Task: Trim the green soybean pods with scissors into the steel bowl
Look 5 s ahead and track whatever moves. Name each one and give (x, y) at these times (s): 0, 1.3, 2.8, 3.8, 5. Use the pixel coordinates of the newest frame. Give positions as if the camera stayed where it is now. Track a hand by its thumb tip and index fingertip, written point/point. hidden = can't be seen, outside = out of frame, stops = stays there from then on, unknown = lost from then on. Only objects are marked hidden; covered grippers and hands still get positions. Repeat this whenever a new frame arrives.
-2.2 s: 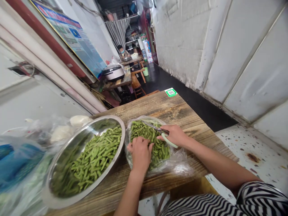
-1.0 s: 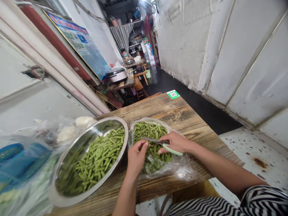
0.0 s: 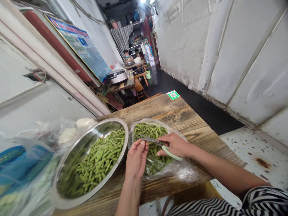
scissors with pale green handles: (162, 145) (164, 137) (162, 142) stops
left hand: (145, 142)/(142, 141) (147, 137)/(147, 135) (146, 140)/(146, 139) (138, 140)/(136, 139) unknown
right hand: (157, 156)/(163, 148) (159, 145)/(162, 137) (158, 152)/(161, 146) (159, 151)/(163, 144) (159, 151)/(159, 139)

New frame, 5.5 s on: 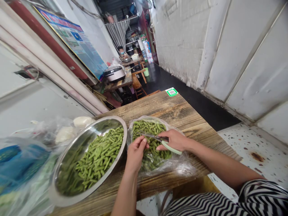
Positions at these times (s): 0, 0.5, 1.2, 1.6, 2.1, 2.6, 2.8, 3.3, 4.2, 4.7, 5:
scissors with pale green handles: (162, 140) (162, 141) (161, 140) (162, 141) (165, 131) (165, 132) (162, 137) (163, 137) (162, 142) stops
small handful of green soybean pods: hidden hidden hidden hidden hidden (150, 135) (144, 136) (142, 136) (145, 140) (143, 140) (142, 142)
left hand: (147, 139)/(148, 138) (150, 141)/(147, 141) (145, 137)/(142, 138) (144, 138)/(143, 141) (155, 145)/(157, 142) (150, 135)/(149, 133) (145, 135)/(143, 132) (143, 137)/(140, 135) (146, 138)/(145, 137) stops
right hand: (157, 150)/(161, 144) (159, 151)/(164, 144) (156, 151)/(161, 144) (157, 150)/(162, 144) (161, 138)/(164, 132) (161, 140)/(162, 133) (160, 144)/(161, 138) (159, 146)/(161, 136) (158, 150)/(165, 147) (158, 147)/(161, 141) (159, 153)/(159, 140)

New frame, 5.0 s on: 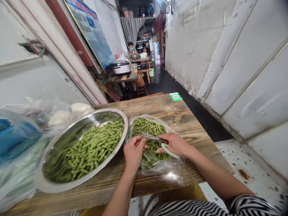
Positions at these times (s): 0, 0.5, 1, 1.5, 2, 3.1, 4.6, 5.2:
scissors with pale green handles: (161, 142) (161, 142) (164, 135) (164, 134) (164, 135) (162, 140) stops
left hand: (146, 138)/(144, 138) (147, 138)/(145, 139) (120, 136)/(113, 127) (168, 156)/(165, 145) (164, 154)/(164, 150) (146, 135)/(145, 133) (141, 135)/(142, 134) (143, 137)/(139, 131)
right hand: (157, 153)/(158, 141) (156, 153)/(160, 147) (159, 141)/(162, 137) (160, 139)/(163, 136) (160, 140)/(163, 137) (158, 149)/(160, 139) stops

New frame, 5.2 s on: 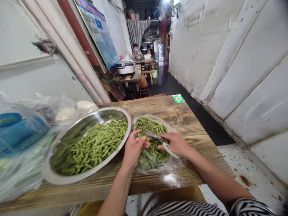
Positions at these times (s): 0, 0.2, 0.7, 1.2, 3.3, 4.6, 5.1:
scissors with pale green handles: (162, 141) (162, 141) (164, 144) (167, 135) (164, 142) (164, 139) (164, 140)
small handful of green soybean pods: (141, 136) (143, 137) (147, 139) hidden hidden hidden hidden
left hand: (146, 136)/(142, 130) (145, 136)/(144, 137) (151, 137)/(151, 139) (129, 130)/(128, 124) unknown
right hand: (158, 147)/(160, 141) (159, 148)/(160, 141) (159, 151)/(163, 148) (161, 139)/(166, 139) (159, 149)/(161, 148) (160, 145)/(163, 141) (160, 149)/(161, 138)

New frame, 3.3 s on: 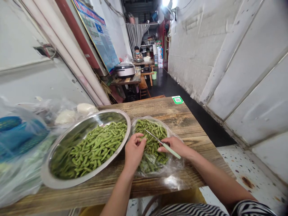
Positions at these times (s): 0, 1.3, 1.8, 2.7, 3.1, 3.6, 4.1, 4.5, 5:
right hand: (158, 151)/(161, 150) (159, 147)/(162, 143) (159, 151)/(161, 140) (158, 155)/(160, 148) (158, 154)/(164, 151) (158, 151)/(160, 145) (158, 154)/(158, 146) stops

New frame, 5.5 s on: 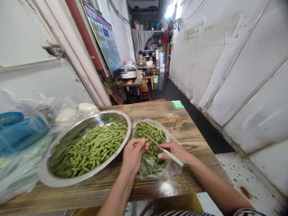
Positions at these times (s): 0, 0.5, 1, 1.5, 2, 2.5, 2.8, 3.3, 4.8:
scissors with pale green handles: (163, 149) (164, 145) (162, 146) (162, 146) (162, 147) (162, 147) (162, 148) (162, 149) (178, 132)
left hand: (147, 140)/(143, 142) (131, 138)/(130, 133) (145, 142)/(147, 140) (147, 141)/(146, 141) (147, 140)/(145, 140) (145, 141)/(147, 141) (144, 142)/(146, 141) (145, 144)/(148, 145) (107, 154)/(112, 151)
right hand: (158, 158)/(157, 154) (158, 151)/(159, 148) (158, 154)/(160, 147) (158, 156)/(159, 144) (158, 156)/(162, 152) (157, 156)/(160, 149) (157, 158)/(161, 151) (157, 158)/(162, 154) (173, 131)/(178, 127)

